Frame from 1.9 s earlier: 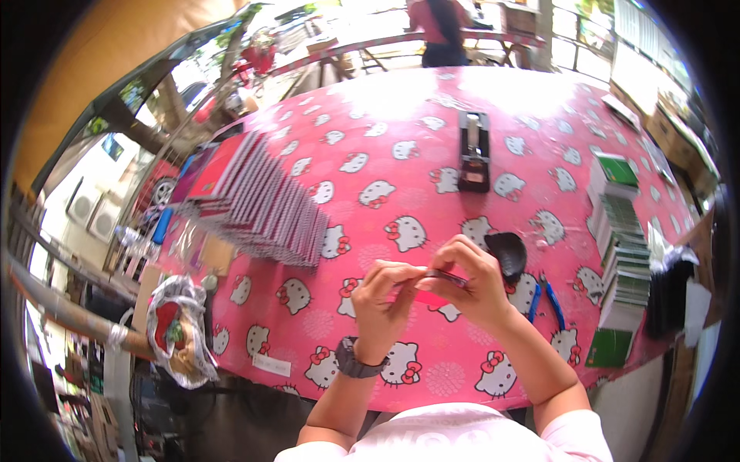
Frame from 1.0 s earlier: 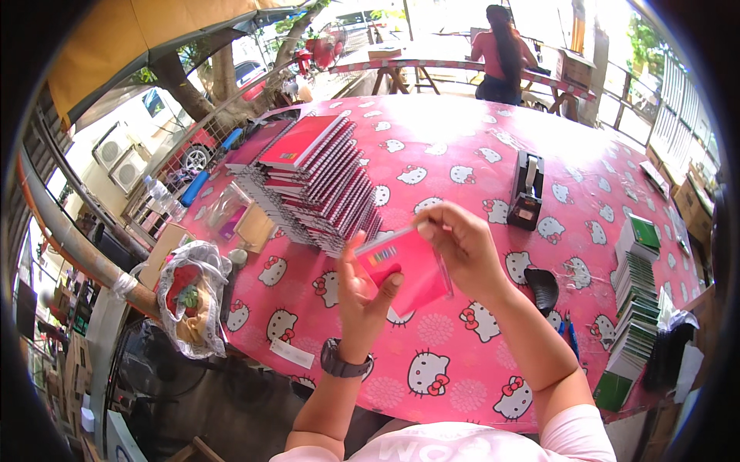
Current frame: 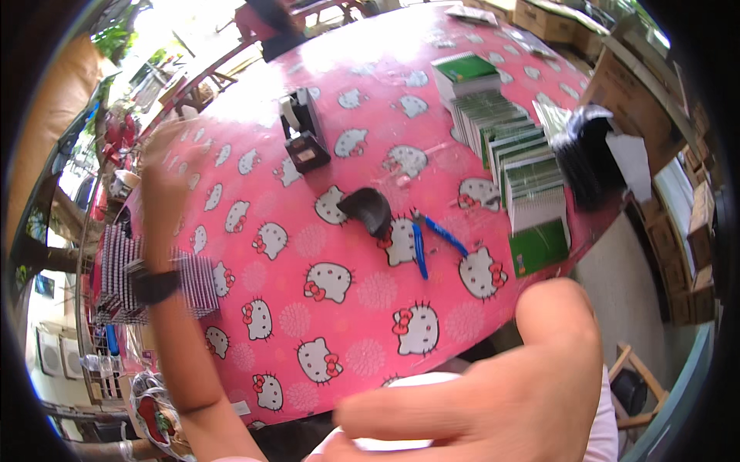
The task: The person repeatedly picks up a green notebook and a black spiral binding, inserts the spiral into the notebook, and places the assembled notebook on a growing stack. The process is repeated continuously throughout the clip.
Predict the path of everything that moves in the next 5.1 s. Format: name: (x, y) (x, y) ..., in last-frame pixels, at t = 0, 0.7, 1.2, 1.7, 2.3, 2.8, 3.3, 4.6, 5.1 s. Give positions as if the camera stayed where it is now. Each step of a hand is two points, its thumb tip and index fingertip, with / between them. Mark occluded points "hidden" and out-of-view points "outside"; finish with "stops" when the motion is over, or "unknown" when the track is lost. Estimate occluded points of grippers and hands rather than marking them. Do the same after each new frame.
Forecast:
green notebook: (539, 246) (525, 212) (527, 205) (522, 215) (428, 260) (367, 296) (358, 299) (335, 306) (342, 303)
bundle of black spiral coils: (584, 173) (584, 173) (584, 173) (584, 173) (584, 173) (584, 173) (571, 168) (585, 110) (387, 155)
left hand: (186, 149)/(173, 123) (507, 237)/(477, 182) (520, 211)/(483, 157) (507, 219)/(494, 191) (401, 267)/(393, 250) (351, 313)/(359, 289) (340, 305)/(349, 285) (316, 313)/(326, 295) (329, 310)/(340, 294)
right hand: outside (531, 219)/(562, 188) (534, 201)/(555, 167) (537, 209)/(558, 190) (458, 266)/(470, 223) (423, 243)/(416, 233) (557, 181)/(580, 156) (576, 120)/(576, 95) (400, 167)/(387, 151)

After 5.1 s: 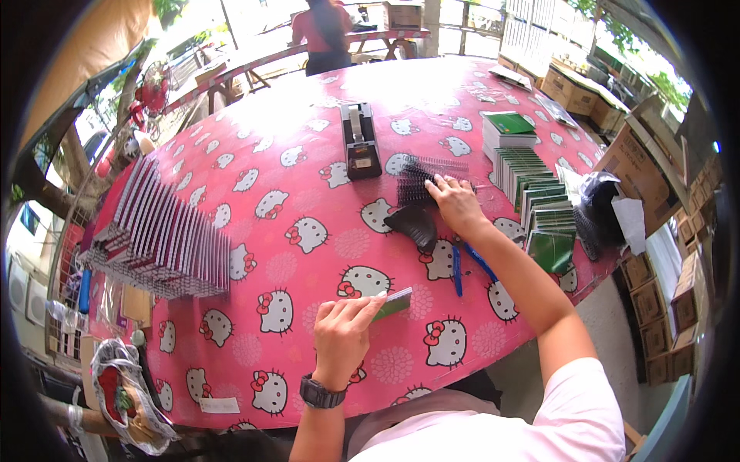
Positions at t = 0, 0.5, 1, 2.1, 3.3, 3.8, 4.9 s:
green notebook: (379, 307) (376, 296) (381, 289) (378, 291) (367, 296) (361, 301) (374, 309)
curved black rubber pad: (413, 228) (413, 228) (413, 228) (413, 228) (413, 228) (413, 228) (425, 276)
black spiral coil: hidden hidden hidden (444, 274) (441, 279) (434, 287) (443, 305)
left hand: (365, 312)/(382, 296) (364, 302)/(382, 290) (372, 298)/(387, 277) (384, 291)/(389, 278) (389, 291)/(391, 282) (406, 297)/(400, 282) (391, 307)/(382, 300)
right hand: (440, 198)/(430, 181) (467, 176)/(462, 167) (431, 121)/(420, 108) (423, 280)/(416, 265) (422, 285)/(415, 279) (421, 265)/(407, 237) (433, 288)/(411, 276)

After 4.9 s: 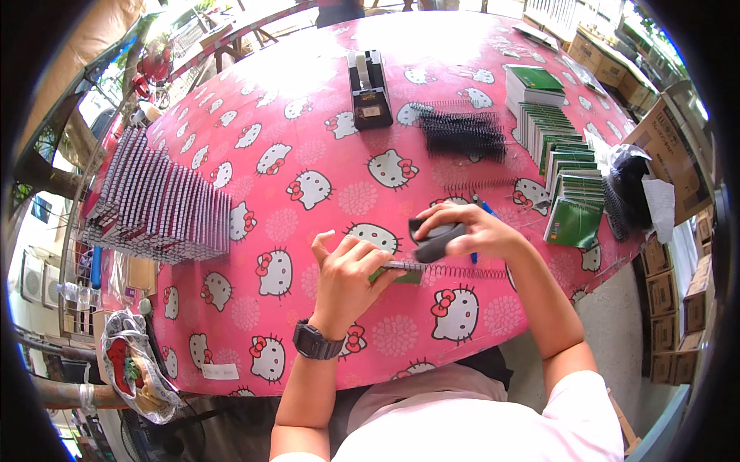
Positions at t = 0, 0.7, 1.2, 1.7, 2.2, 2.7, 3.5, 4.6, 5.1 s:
green notebook: (379, 271) (388, 280) (388, 272) (389, 271) (400, 270) (400, 271) (388, 273) (271, 212) (255, 211)
curved black rubber pad: (437, 239) (424, 253) (452, 260) (425, 262) (404, 247) (391, 235) (387, 222) stops
black spiral coil: (457, 273) (408, 254) (440, 277) (440, 275) (420, 267) (410, 261) (397, 252) (291, 208) (274, 207)
left hand: (398, 271)/(389, 262) (379, 268)/(325, 216) (374, 281)/(363, 243) (380, 273)/(368, 263) (354, 259)/(348, 250) (352, 260)/(350, 245) (358, 259)/(354, 247) (264, 256)/(242, 237) (277, 235)/(264, 220)
right hand: (445, 254)/(422, 237) (426, 273)/(412, 251) (499, 267)/(444, 262) (432, 278)/(415, 256) (403, 262)/(398, 242) (388, 256)/(385, 229) (374, 261)/(371, 239) (425, 215)/(424, 183) (470, 180)/(467, 171)

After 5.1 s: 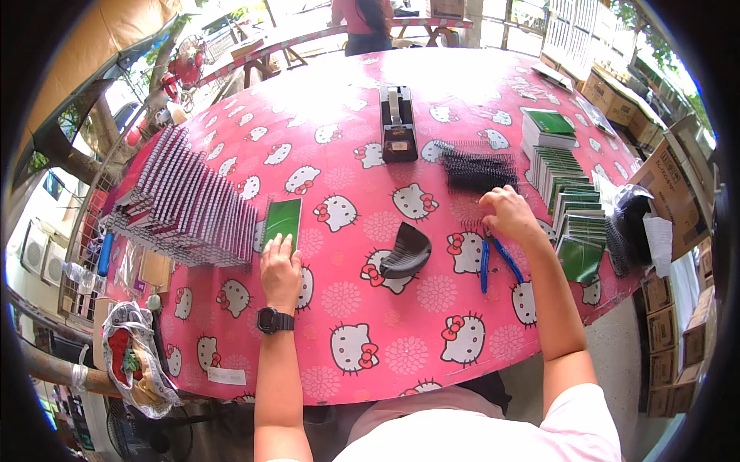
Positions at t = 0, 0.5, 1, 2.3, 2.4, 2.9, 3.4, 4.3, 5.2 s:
green notebook: hidden hidden hidden (568, 268) (573, 274) (568, 236) (401, 198) (401, 198) (393, 274)
stack of green notebooks: (580, 231) (580, 231) (580, 231) (576, 229) (581, 234) (577, 193) (386, 172) stops
curved black rubber pad: (406, 252) (406, 252) (406, 252) (406, 252) (406, 252) (406, 252) (406, 252) (532, 250) (533, 253)
left hand: (300, 253)/(288, 237) (303, 250)/(299, 238) (371, 253)/(372, 237) (568, 254)/(542, 200) (573, 257)/(548, 204) (560, 225)/(536, 154) (386, 197)/(342, 159) (395, 190)/(394, 174) (410, 272)/(409, 264)
right hand: (485, 218)/(483, 209) (576, 245)/(580, 222) (605, 225)/(607, 214) (602, 205)/(591, 202) (605, 213)/(597, 209) (610, 170)/(595, 161) (418, 141)/(414, 137) (544, 241)/(550, 232) (448, 266)/(443, 258)

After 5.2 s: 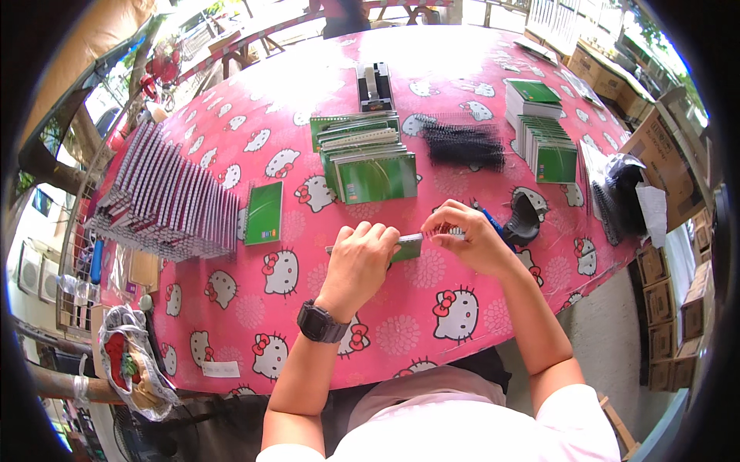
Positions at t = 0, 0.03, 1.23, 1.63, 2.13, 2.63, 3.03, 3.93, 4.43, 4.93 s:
green notebook: (377, 251) (377, 251) (375, 262) (382, 258) (385, 273) (390, 275) (387, 272) (404, 274) (398, 272) (405, 278)
curved black rubber pad: (521, 221) (521, 221) hidden (520, 219) (501, 223) (435, 244) (409, 256) (392, 248) (427, 230) (427, 230)
black spiral coil: (451, 236) (450, 236) (461, 254) (458, 264) (458, 290) (455, 275) (402, 278) (422, 265) (411, 254) (415, 257)
left hand: (394, 247)/(392, 239) (394, 248)/(393, 239) (427, 263)/(420, 250) (428, 263)/(419, 254) (402, 278)/(390, 269) (404, 281)/(394, 240) (394, 275)/(365, 218) (363, 260)/(357, 248) (371, 258)/(368, 247) (377, 257)/(375, 247)
right hand: (433, 239)/(427, 230) (434, 241)/(427, 232) (474, 228)/(481, 190) (514, 252)/(513, 205) (531, 237)/(483, 223) (448, 257)/(432, 248) (422, 266)/(413, 256) (396, 254)/(390, 239) (387, 264)/(383, 236) (390, 254)/(386, 235)

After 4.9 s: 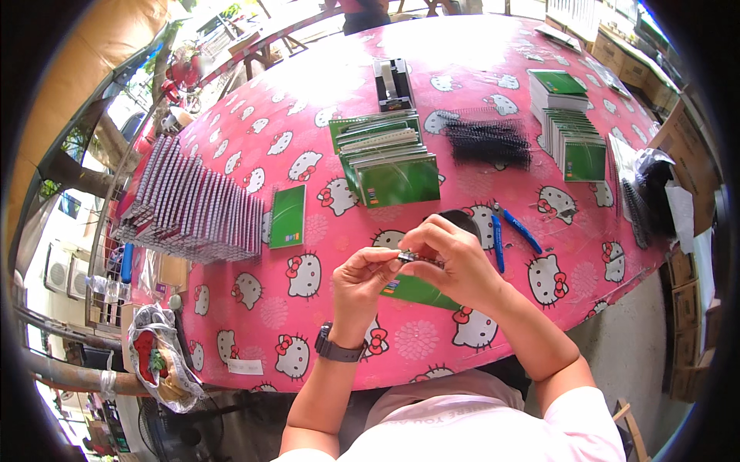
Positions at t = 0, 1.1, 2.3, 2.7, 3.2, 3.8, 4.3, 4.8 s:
green notebook: (423, 286) (289, 220) (291, 213) stops
green notebook: (399, 182) (399, 182) (390, 244) (396, 246) (378, 256) (392, 268) (389, 273) (403, 271)
curved black rubber pad: (459, 224) (459, 224) (459, 224) (459, 224) (459, 224) (459, 224) (459, 224) (450, 246)
black spiral coil: (434, 266) (308, 213) (273, 216) stops
black spiral coil: hidden hidden hidden (484, 174) (478, 203) (464, 257) (466, 271) (474, 276)
left hand: (397, 263)/(395, 253) (290, 177)/(280, 166) (378, 238)/(385, 227) (399, 247)/(409, 231) (404, 250)/(411, 228) (419, 267)/(419, 260) (438, 280)/(436, 263) (427, 277)/(419, 259)
right hand: (408, 262)/(405, 242) (415, 246)/(412, 218) (479, 172)/(480, 160) (482, 176)/(479, 168) (425, 219)/(418, 196) (458, 265)/(451, 252) (453, 243)/(444, 219) (464, 275)/(434, 231)

